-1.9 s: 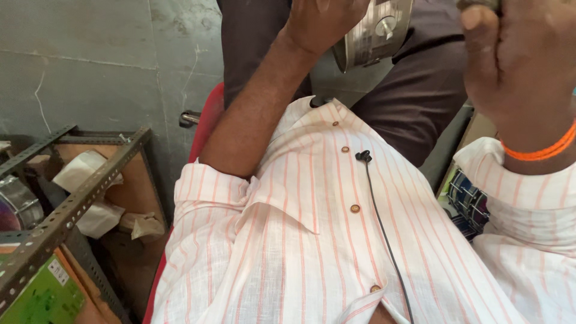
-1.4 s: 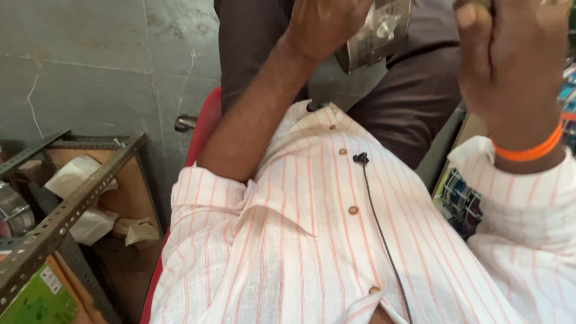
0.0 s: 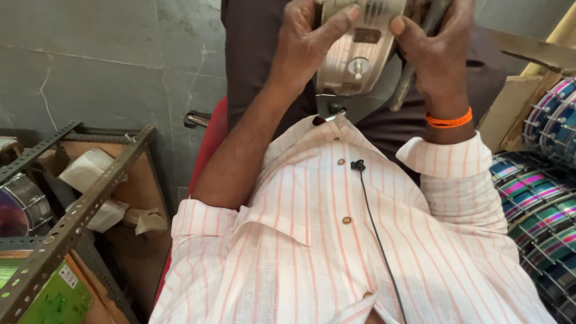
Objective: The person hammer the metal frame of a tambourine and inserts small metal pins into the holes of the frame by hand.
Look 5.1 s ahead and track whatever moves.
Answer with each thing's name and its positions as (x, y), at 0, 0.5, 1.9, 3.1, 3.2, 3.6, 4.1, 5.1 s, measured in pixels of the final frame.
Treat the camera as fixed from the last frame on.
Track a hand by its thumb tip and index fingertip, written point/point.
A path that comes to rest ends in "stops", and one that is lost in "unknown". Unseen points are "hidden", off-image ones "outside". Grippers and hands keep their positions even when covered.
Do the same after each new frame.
shiny metal tambourine frame: (362, 40) (359, 35) (373, 28) (367, 33) (367, 36) (372, 37) (369, 35) (375, 48)
steel ball-peen hammer: (428, 29) (420, 30) (426, 44) (421, 55) (420, 58) (422, 59) (419, 57) (472, 21)
left hand: (353, 9)/(351, 17) outside/(356, 2) outside/(330, 9) outside/(278, 22) outside/(290, 17) unknown
right hand: (395, 15)/outside (393, 1)/(405, 7) outside outside outside/(421, 1) (415, 3)/(423, 6) (410, 1)/(419, 3) (466, 45)/(484, 9)

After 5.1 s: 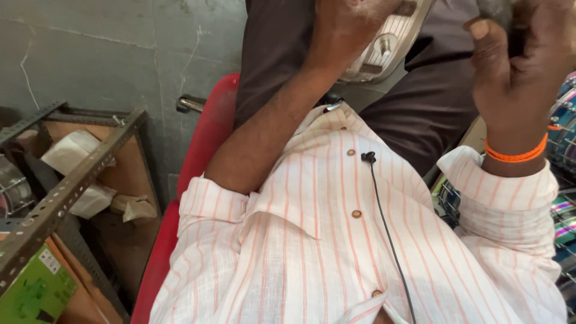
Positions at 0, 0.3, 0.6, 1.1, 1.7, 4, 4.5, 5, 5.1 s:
shiny metal tambourine frame: (392, 38) (392, 36) (390, 38) (389, 34) (389, 34) (375, 27) (370, 21) (368, 26) (367, 27)
steel ball-peen hammer: (497, 13) (487, 12) (481, 9) (523, 17) (500, 13) (531, 67) (505, 64) (496, 69) (496, 70)
left hand: outside/(379, 11) outside/(387, 11) outside/(388, 6) outside/(398, 6) outside/(381, 12) unknown
right hand: (488, 37)/(509, 1) (481, 41)/(491, 4) (466, 27)/(484, 2) (501, 52)/(523, 19) (490, 48)/(512, 9) (547, 54)/(530, 52) (496, 68)/(485, 72) (490, 70)/(477, 76) (490, 70)/(477, 76)

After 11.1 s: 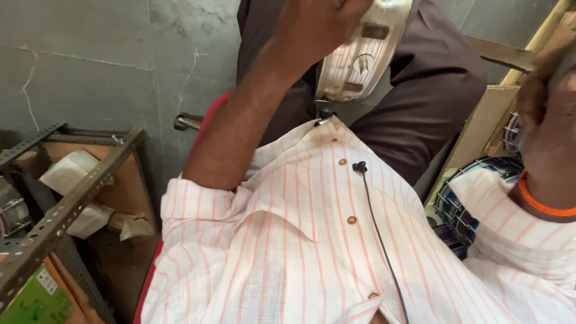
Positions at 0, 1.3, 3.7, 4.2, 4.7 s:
shiny metal tambourine frame: (367, 43) (364, 51) (369, 62) (363, 57) (366, 49)
steel ball-peen hammer: (563, 67) (525, 64) (549, 47) (542, 40) (539, 47)
left hand: outside/(354, 4) outside/(344, 24) (391, 10)/outside (394, 4)/outside (372, 5)/outside
right hand: (565, 94)/(525, 96) (524, 85)/(497, 97) (512, 83)/(542, 39) (516, 84)/(550, 44) (567, 81)/(549, 77)

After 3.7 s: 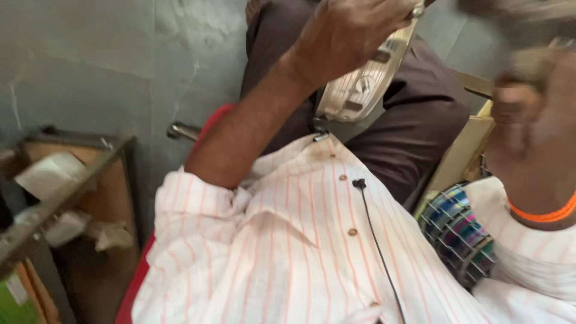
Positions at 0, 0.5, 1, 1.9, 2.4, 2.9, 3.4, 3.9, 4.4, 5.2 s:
shiny metal tambourine frame: (371, 70) (365, 66) (365, 62) (364, 64) (369, 63) (366, 60) (371, 63) (370, 63) (369, 61) (374, 61)
steel ball-peen hammer: (531, 59) (522, 56) (520, 61) (498, 43) (482, 50) (514, 94) (441, 64) (427, 58) (430, 57) (439, 61)
thin metal punch pin: (416, 13) (413, 6) hidden hidden hidden hidden (338, 42) (333, 53) (294, 44) hidden
left hand: (393, 24)/(405, 10) (396, 20)/(404, 6) (372, 23)/(395, 2) (391, 15)/outside (399, 7)/outside unknown
right hand: (501, 88)/(525, 52) (502, 93)/(528, 61) (546, 89)/(528, 88) (506, 79)/(514, 76) (498, 91)/(501, 90) (511, 108)/(488, 112) (417, 61)/(429, 67) (396, 57)/(417, 59) (399, 55)/(417, 60) (422, 53)/(427, 62)

